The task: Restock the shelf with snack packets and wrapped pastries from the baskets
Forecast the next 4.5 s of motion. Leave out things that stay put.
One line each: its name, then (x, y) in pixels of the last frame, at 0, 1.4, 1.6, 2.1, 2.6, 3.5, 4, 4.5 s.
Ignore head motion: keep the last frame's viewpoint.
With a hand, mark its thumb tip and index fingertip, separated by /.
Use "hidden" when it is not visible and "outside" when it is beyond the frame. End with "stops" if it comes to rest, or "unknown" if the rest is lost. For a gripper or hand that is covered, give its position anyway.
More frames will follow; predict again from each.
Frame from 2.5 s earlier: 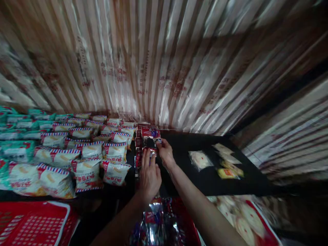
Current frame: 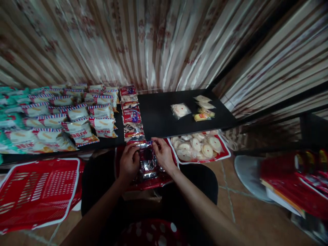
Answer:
red and silver snack packet: (148, 159) (148, 161) (150, 162) (166, 160) (137, 114) (131, 112) (129, 110) (128, 109)
left hand: (136, 152)/(141, 148) (147, 165)/(145, 163) (149, 166)/(147, 164) (158, 161)/(160, 161) (133, 126)/(128, 118) (129, 128)/(130, 122) (136, 127)/(136, 120) (135, 126)/(136, 120)
right hand: (155, 143)/(151, 140) (153, 158)/(153, 158) (158, 159)/(157, 160) (174, 155)/(174, 157) (144, 109)/(145, 113) (137, 110)/(138, 107) (136, 110)/(137, 105) (127, 109)/(126, 104)

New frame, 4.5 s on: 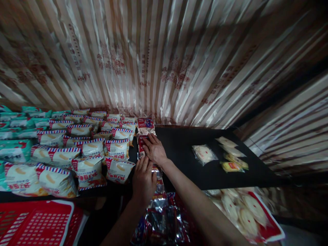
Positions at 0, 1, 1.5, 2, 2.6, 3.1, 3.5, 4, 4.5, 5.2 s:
red and silver snack packet: hidden hidden (159, 218) (175, 222) (188, 219) (153, 174) (150, 174) (149, 172) (150, 170) (152, 171)
left hand: (152, 172)/(154, 162) outside (154, 205)/(153, 206) (164, 221)/(165, 227) (173, 231)/(174, 231) (145, 195)/(144, 184) (144, 195)/(144, 187) (146, 194)/(142, 184) (151, 177)/(147, 164) (152, 177)/(149, 165)
right hand: (144, 146)/(143, 139) (184, 207)/(180, 207) (159, 200)/(160, 200) (184, 227)/(183, 230) (204, 231)/(199, 222) (161, 177)/(162, 172) (158, 179)/(160, 168) (158, 176)/(158, 167) (159, 174)/(158, 167) (140, 150)/(138, 145)

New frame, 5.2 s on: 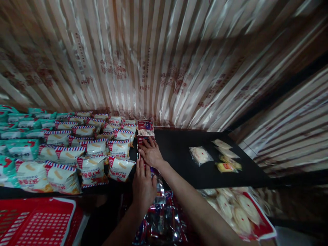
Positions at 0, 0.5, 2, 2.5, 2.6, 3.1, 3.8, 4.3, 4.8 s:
red and silver snack packet: hidden hidden (163, 227) (157, 225) (155, 224) (156, 219) (205, 242) (176, 172) (152, 136)
left hand: (151, 176)/(148, 164) (151, 175)/(148, 163) outside (149, 242)/(155, 242) (149, 234)/(154, 236) (151, 223)/(150, 216) (195, 244)/(192, 239) (171, 182)/(161, 166) (156, 156)/(156, 144)
right hand: (140, 150)/(138, 146) (142, 148)/(141, 143) (179, 234)/(176, 234) (163, 217)/(162, 213) (162, 217)/(161, 213) (160, 214)/(157, 216) outside/(206, 237) (183, 174)/(181, 168) (156, 137)/(157, 133)

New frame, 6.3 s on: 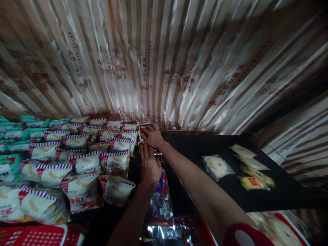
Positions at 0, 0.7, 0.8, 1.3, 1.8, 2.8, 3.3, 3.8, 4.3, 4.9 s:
red and silver snack packet: hidden hidden hidden hidden hidden outside (171, 244) outside outside outside
left hand: (155, 158)/(152, 146) (155, 158)/(152, 146) (155, 157)/(151, 145) (154, 156)/(151, 145) (159, 158)/(156, 147) outside outside (169, 234)/(165, 231) outside outside
right hand: (142, 135)/(143, 130) (141, 132)/(141, 130) (141, 131)/(141, 129) (142, 128)/(142, 128) (163, 137)/(159, 134) (179, 224)/(178, 211) (178, 222)/(180, 218) (176, 229)/(179, 227) outside outside

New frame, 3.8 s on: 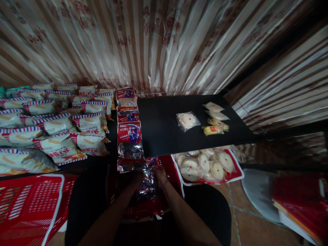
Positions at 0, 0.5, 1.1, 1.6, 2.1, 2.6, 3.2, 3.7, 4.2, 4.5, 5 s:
red and silver snack packet: (148, 178) (157, 175) (168, 193) (153, 156) (129, 115) (125, 110) (124, 111) (124, 110) (126, 111) (127, 111) (124, 109)
left hand: (148, 170)/(146, 169) (150, 182)/(154, 183) (162, 194)/(161, 188) (145, 170)/(138, 153) (130, 144)/(128, 129) (131, 137)/(127, 123) (131, 137)/(125, 124) (132, 138)/(128, 127) (135, 137)/(129, 125) stops
right hand: (153, 166)/(156, 166) (156, 175)/(155, 177) (176, 196)/(173, 185) (159, 166)/(159, 156) (135, 116)/(140, 108) (132, 114)/(133, 110) (117, 109)/(117, 103) (118, 112)/(118, 104) (119, 113)/(119, 105) (119, 115)/(119, 106) (117, 114)/(117, 105)

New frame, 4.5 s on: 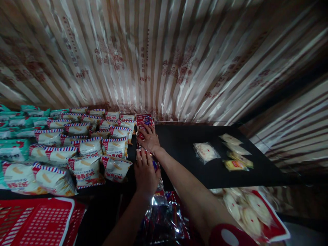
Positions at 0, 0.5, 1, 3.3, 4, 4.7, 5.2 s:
red and silver snack packet: hidden hidden hidden (179, 223) (206, 244) (162, 181) (149, 159)
left hand: (156, 167)/(149, 153) (154, 166)/(147, 152) (155, 166)/(147, 152) (175, 223)/(178, 226) (190, 238)/(190, 240) (154, 194)/(145, 171) (149, 190)/(149, 174)

